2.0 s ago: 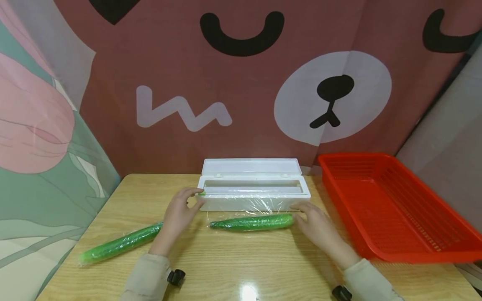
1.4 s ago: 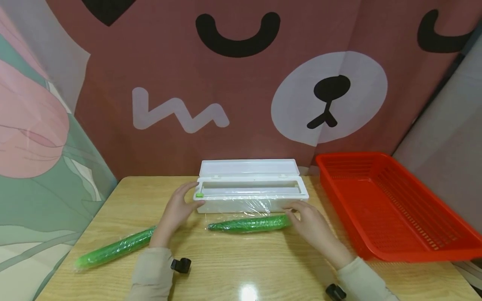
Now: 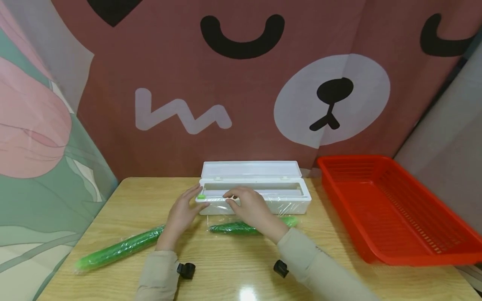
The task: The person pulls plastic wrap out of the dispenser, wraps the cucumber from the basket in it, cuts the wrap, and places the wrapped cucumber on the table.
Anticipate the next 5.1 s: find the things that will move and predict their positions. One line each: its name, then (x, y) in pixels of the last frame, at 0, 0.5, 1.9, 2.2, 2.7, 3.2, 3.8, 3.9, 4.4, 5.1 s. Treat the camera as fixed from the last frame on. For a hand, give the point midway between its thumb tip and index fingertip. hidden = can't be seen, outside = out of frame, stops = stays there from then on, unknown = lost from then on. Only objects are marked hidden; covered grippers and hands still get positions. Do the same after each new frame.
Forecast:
right hand: (226, 200) (206, 195) (198, 198) (201, 197) (203, 196) (206, 197) (210, 197) (209, 197) (211, 197) (224, 196)

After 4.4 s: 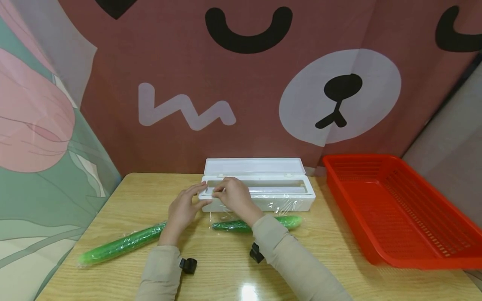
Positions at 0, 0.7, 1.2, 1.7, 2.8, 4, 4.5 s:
right hand: (214, 194) (227, 194) (244, 194) (251, 194) (284, 193) (303, 194) (307, 193)

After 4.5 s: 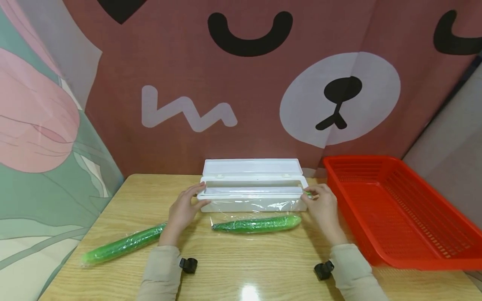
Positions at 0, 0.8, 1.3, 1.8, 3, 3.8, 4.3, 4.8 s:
clear plastic wrap sheet: (255, 212) (256, 212) (257, 214) (258, 222) (257, 231) stops
left hand: (210, 193) (211, 195) (213, 201) (211, 212) (212, 237) (213, 233) (225, 219) (230, 226)
right hand: (307, 194) (304, 197) (306, 200) (309, 210) (310, 226) (307, 226) (295, 216) (291, 218)

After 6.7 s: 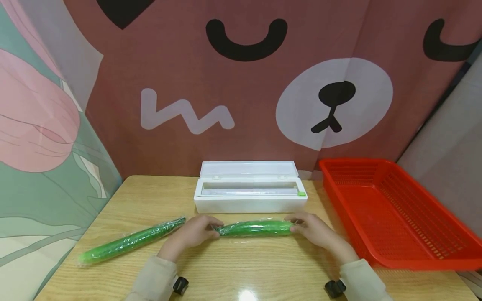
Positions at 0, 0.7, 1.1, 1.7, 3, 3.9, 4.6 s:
green cucumber: (255, 228) (256, 230) (257, 230) (256, 230) (225, 238) (176, 250) hidden
clear plastic wrap sheet: (255, 230) (256, 230) (257, 230) (256, 230) (225, 238) (176, 250) hidden
left hand: (224, 231) (223, 232) (224, 231) (223, 230) (191, 242) (142, 261) unknown
right hand: (289, 225) (290, 228) (289, 231) (292, 230) (264, 234) (218, 242) unknown

